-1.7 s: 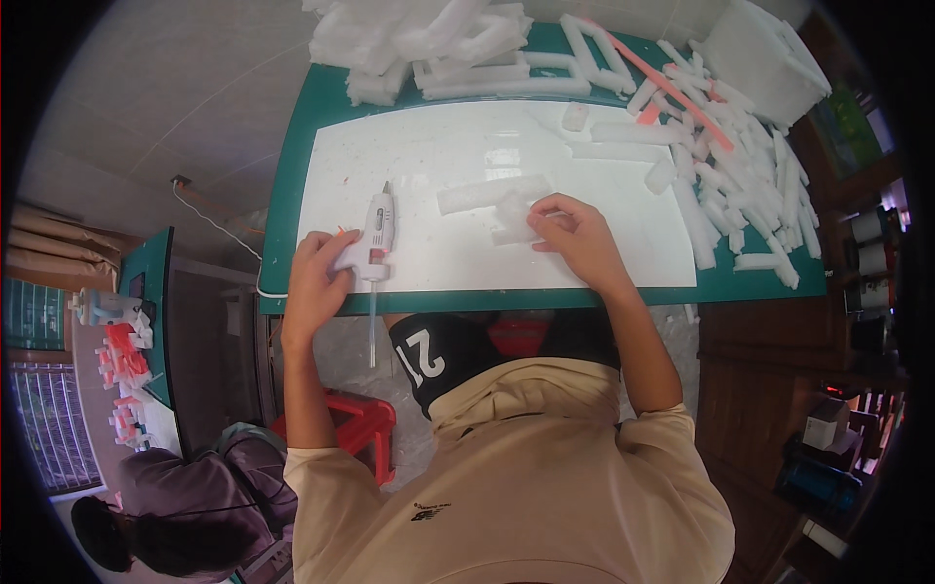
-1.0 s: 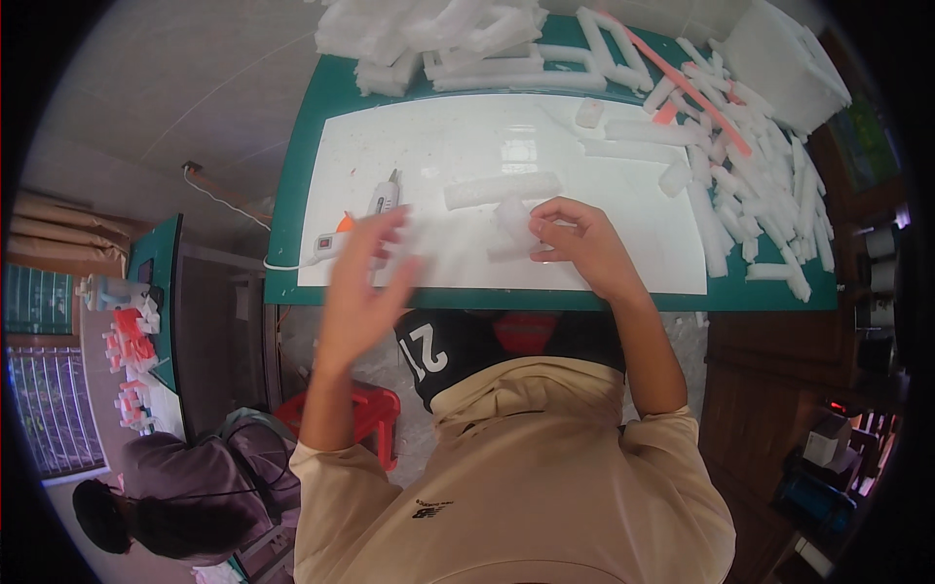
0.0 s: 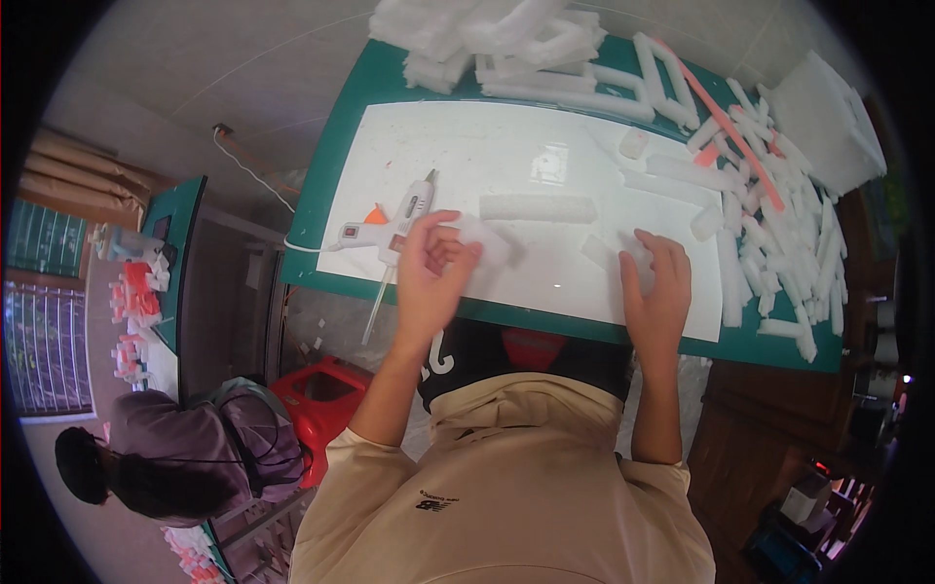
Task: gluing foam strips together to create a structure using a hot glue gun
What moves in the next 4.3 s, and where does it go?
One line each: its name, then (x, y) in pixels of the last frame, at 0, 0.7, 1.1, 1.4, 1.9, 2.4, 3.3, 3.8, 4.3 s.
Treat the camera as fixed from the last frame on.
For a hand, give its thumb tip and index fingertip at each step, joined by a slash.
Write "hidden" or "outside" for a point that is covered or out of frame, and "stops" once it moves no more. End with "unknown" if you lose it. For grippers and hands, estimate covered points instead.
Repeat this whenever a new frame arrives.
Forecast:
white hot glue gun: (408, 218) (408, 218) (410, 224) (397, 242) (425, 276) (426, 281) (422, 279) (406, 217) (403, 213)
short white foam piece: (484, 241) (570, 282) (581, 259) (576, 247) (541, 261) (558, 256) (587, 248) (616, 207) (611, 203)
left hand: (481, 251)/(462, 216) (395, 260)/(403, 235) (363, 259)/(382, 219) (379, 273)/(376, 234) (412, 313)/(424, 276) (413, 316)/(423, 301) (409, 305)/(412, 283) (373, 251)/(377, 216) (362, 236)/(374, 208)
right hand: (624, 261)/(633, 240) (587, 278)/(581, 256) (604, 261)/(596, 243) (591, 264)/(592, 247) (558, 279)/(564, 259) unknown

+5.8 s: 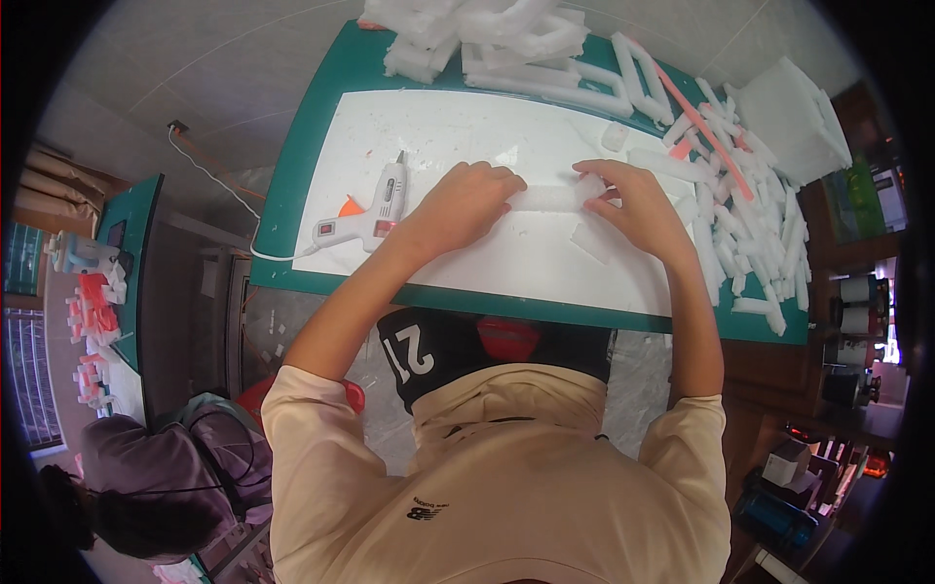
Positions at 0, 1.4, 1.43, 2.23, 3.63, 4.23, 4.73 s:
right hand: (593, 205)/(581, 172) (590, 203)/(576, 165) (590, 203)/(576, 162) (592, 211)/(578, 151) (584, 209)/(569, 150) (579, 208)/(564, 151) (581, 213)/(572, 154)

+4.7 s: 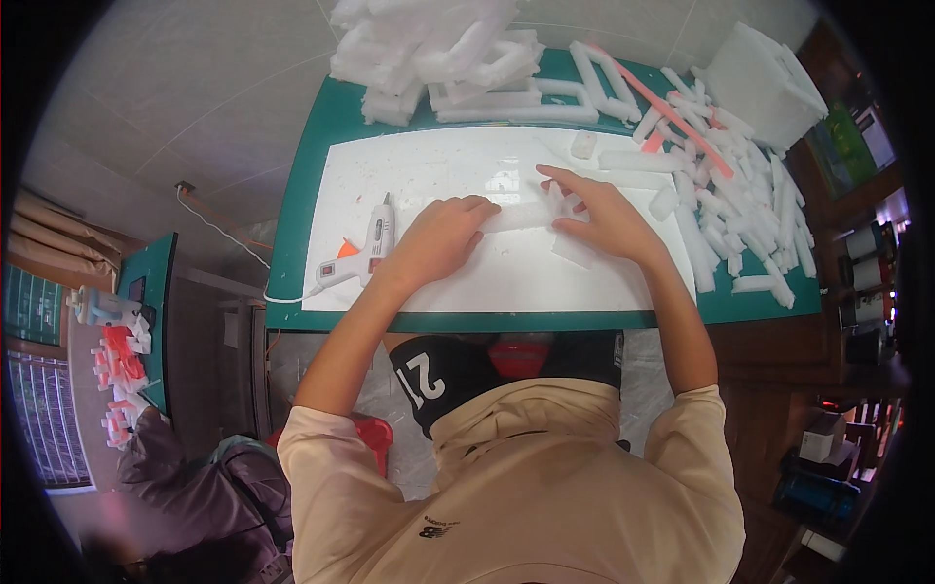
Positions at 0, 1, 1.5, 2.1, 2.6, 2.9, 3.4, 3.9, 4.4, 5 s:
white hot glue gun: (378, 239) (378, 239) (373, 244) (408, 329) (423, 330) (429, 328) (429, 320) (421, 306) (332, 229) (359, 222)
short white foam piece: (573, 250) (577, 257) (586, 270) (557, 289) (531, 300) (530, 300) (530, 302) (530, 305) (556, 295) (583, 281)
left hand: (474, 235)/(493, 211) (327, 289)/(332, 248) (338, 281)/(349, 246) (394, 356)/(398, 318) (413, 357)/(417, 327) (417, 353)/(418, 328) (419, 349)/(416, 327) (407, 338)/(407, 315) (321, 258)/(312, 240) (376, 259)/(366, 223)
right hand: (559, 224)/(541, 170) (592, 278)/(584, 235) (600, 273)/(581, 244) (551, 313)/(555, 267) (531, 323)/(531, 283) (532, 323)/(531, 286) (534, 322)/(531, 286) (535, 325)/(532, 289) (561, 310)/(568, 289) (591, 291)/(591, 274)

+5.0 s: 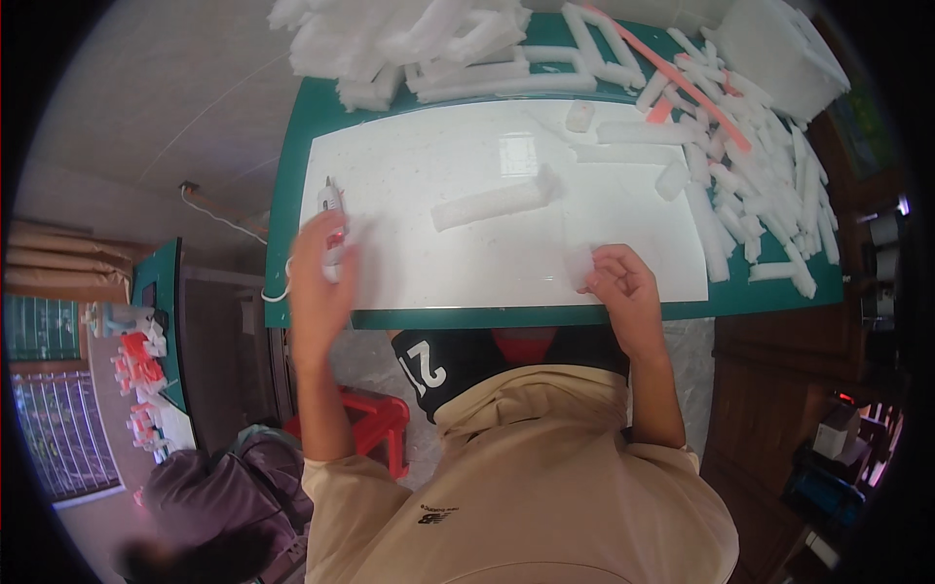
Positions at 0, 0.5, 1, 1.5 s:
long white foam strip: (486, 204) (482, 201) (520, 224) (536, 228)
short white foam piece: (548, 184) (541, 180) (593, 172) (587, 177)
short white foam piece: (579, 269) (598, 273) (566, 279) (573, 281)
left hand: (359, 255)/(345, 220) (444, 231)/(432, 199) (502, 272)/(486, 241) (529, 288)/(522, 250)
right hand: (588, 279)/(589, 260) (606, 286)/(607, 265) (582, 295)/(579, 263) (573, 297)/(574, 265)

